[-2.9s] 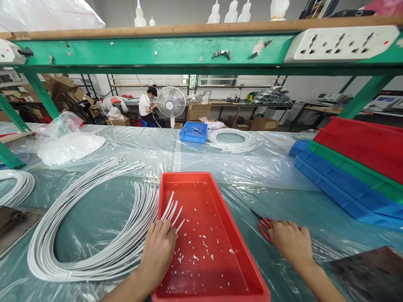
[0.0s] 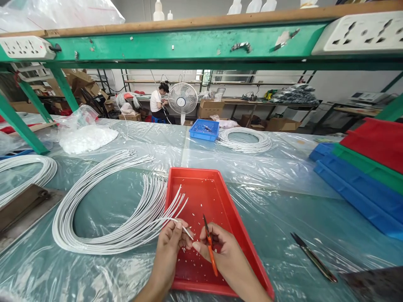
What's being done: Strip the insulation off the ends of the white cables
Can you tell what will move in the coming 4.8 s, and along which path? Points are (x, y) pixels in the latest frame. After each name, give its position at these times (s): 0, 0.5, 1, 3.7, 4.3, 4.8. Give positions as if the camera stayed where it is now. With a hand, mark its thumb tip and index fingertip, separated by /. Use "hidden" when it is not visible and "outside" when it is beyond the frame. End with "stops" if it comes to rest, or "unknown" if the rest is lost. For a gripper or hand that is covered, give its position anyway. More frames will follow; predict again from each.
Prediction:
single white cable: (162, 219) (156, 211) (156, 210) (155, 211) stops
orange-handled scissors: (210, 247) (199, 265) (194, 270) hidden (200, 273) (216, 270)
left hand: (185, 222)/(189, 227) (175, 218)/(181, 220) (175, 218)/(181, 217) (176, 219)/(176, 233) (177, 221)/(177, 233) (176, 222)/(182, 231)
right hand: (193, 241)/(202, 243) (200, 271)/(195, 288) (194, 265)/outside unknown

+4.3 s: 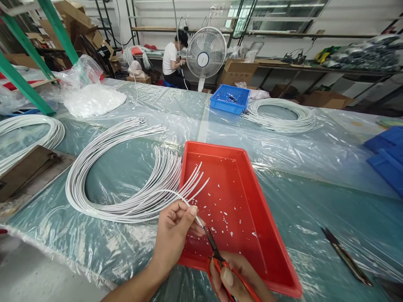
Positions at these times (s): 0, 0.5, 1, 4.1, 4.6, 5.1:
orange-handled scissors: (220, 262) (240, 262) (235, 238) hidden hidden hidden
left hand: (197, 206)/(197, 218) (197, 207)/(203, 217) (201, 209)/(209, 217) (199, 208)/(209, 216) (195, 209)/(206, 216) (191, 211)/(201, 223)
right hand: (219, 271)/(219, 289) (211, 256)/(230, 267) (212, 233)/(223, 238) unknown

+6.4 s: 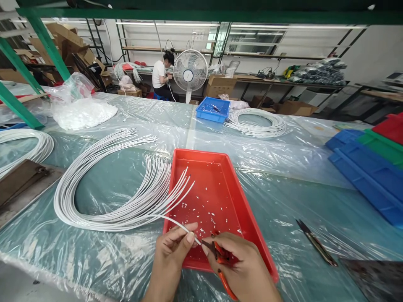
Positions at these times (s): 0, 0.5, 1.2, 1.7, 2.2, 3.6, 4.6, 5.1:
single white cable: (165, 217) (165, 215) (168, 213) (166, 217) (166, 214) (165, 219) (164, 232) (167, 222)
orange-handled scissors: (220, 258) (215, 246) (221, 254) (215, 251) (221, 246) (224, 260) (228, 267) (227, 266)
left hand: (194, 234)/(196, 225) (191, 233)/(195, 222) (195, 215)/(191, 229) (199, 225)/(199, 237) (200, 232)/(196, 243) (200, 229)/(203, 232) (201, 240)/(205, 244) (200, 232)/(202, 232)
right hand: (210, 249)/(206, 256) (215, 246)/(215, 251) (219, 240)/(209, 229) (221, 246)/(210, 251) (202, 238)/(206, 250) (213, 244)/(208, 245) (210, 245)/(207, 256) (211, 249)/(207, 256)

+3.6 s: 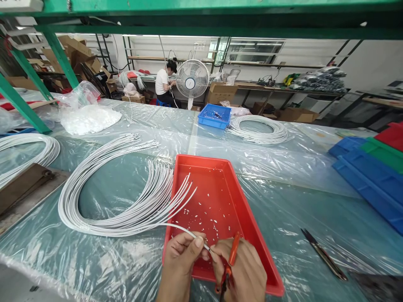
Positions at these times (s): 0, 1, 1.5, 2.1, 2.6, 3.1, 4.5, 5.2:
single white cable: (169, 225) (167, 237) (170, 228) (167, 233) (146, 256) (180, 241) (140, 247) (142, 248)
orange-handled scissors: (228, 268) (232, 275) (230, 275) (237, 265) (228, 263) (233, 240) (227, 235) (225, 244)
left hand: (203, 236)/(206, 239) (205, 247)/(208, 251) (203, 238)/(205, 239) (195, 262)/(200, 255) (200, 252)/(203, 260) (185, 245)/(191, 241) (194, 228)/(199, 239) (196, 226)/(203, 241)
right hand: (216, 251)/(211, 253) (214, 252)/(210, 264) (215, 257)/(210, 264) (212, 252)/(214, 268) (203, 245)/(207, 259) (212, 229)/(214, 241) (218, 226)/(220, 231) (207, 230)/(204, 227)

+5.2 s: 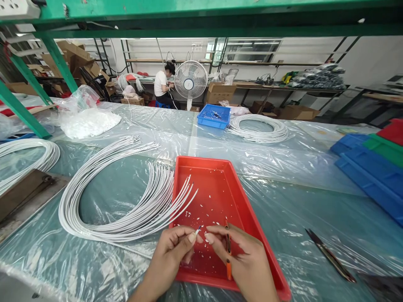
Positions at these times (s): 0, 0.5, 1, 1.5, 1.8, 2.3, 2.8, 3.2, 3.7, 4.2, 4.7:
orange-handled scissors: (229, 249) (219, 252) (222, 248) (210, 244) (209, 245) (209, 247) (212, 249) (213, 249) (235, 243) (234, 254) (229, 267)
left hand: (198, 232)/(205, 247) (201, 237)/(206, 255) (193, 231)/(198, 250) (195, 232)/(199, 248) (195, 233)/(200, 250) (198, 236)/(203, 253) (199, 237)/(208, 251) (200, 237)/(210, 251) (199, 238)/(204, 254) (200, 246)/(203, 254) (197, 237)/(202, 233)
right hand: (210, 235)/(207, 232) (209, 239)/(205, 244) (202, 249)/(215, 235) (203, 244)/(216, 247) (203, 243)/(214, 243) (200, 248)/(216, 252) (198, 252)/(217, 255) (203, 251)/(219, 256) (233, 236)/(221, 263) (216, 243)/(231, 261) (242, 258)/outside

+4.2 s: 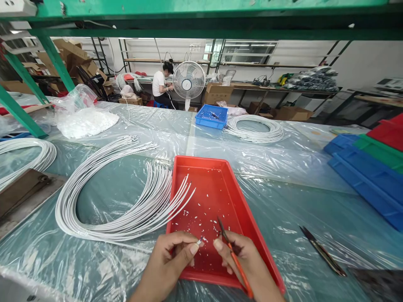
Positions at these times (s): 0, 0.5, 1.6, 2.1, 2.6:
orange-handled scissors: (230, 250) (226, 262) (221, 238) (219, 244) (211, 244)
left hand: (198, 243)/(200, 251) (195, 234)/(199, 230) (198, 245)/(207, 253) (193, 242)/(195, 243) (195, 242)/(199, 251)
right hand: (214, 240)/(228, 257) (238, 253)/(236, 298) (198, 234)/(200, 240) (213, 238)/(217, 239) (209, 236)/(214, 242)

